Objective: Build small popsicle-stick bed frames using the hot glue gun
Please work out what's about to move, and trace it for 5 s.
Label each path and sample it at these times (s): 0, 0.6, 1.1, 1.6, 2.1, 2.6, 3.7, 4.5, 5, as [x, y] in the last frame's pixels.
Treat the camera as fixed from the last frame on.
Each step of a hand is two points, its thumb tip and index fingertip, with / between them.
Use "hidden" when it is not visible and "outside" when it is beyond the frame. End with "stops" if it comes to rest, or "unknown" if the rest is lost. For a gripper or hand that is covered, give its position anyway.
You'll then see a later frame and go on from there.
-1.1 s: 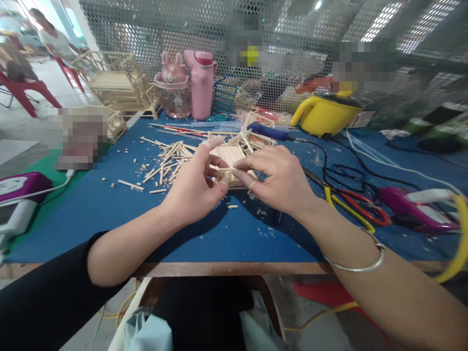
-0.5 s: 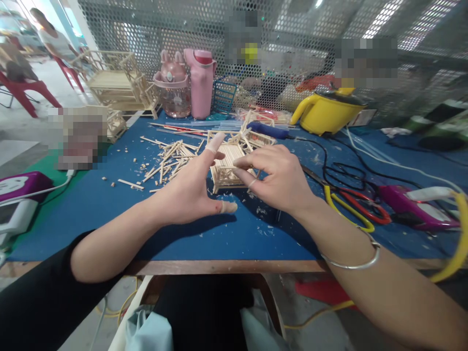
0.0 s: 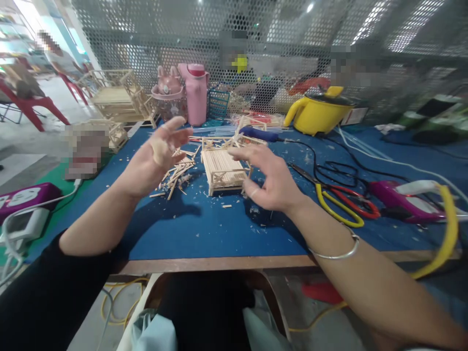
blue hot glue gun: [258, 134] [256, 132] [254, 132] [297, 77] [279, 200] [271, 199] [270, 198] [268, 198] [288, 209]
left hand: [172, 148]/[185, 124] [174, 140]/[177, 150] [217, 201]/[211, 179] [223, 193]/[214, 156] [225, 194]/[217, 144] stops
right hand: [248, 179]/[227, 154] [254, 127]/[256, 115] [247, 137]/[254, 132] [293, 94]/[284, 99] [294, 202]/[261, 216] [277, 202]/[256, 215] [273, 200]/[262, 220] [270, 199]/[260, 220] [294, 208]/[270, 223]

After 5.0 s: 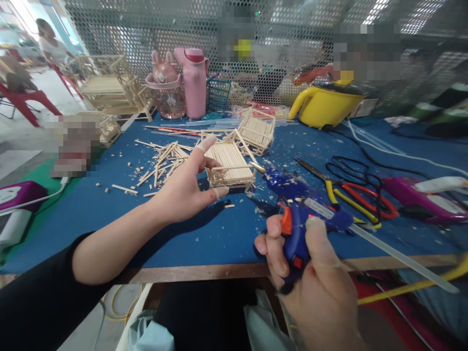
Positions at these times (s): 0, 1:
blue hot glue gun: [304, 213] [279, 110]
left hand: [225, 191]/[216, 136] [181, 132]/[193, 135]
right hand: [311, 212]/[282, 229] [271, 118]/[272, 109]

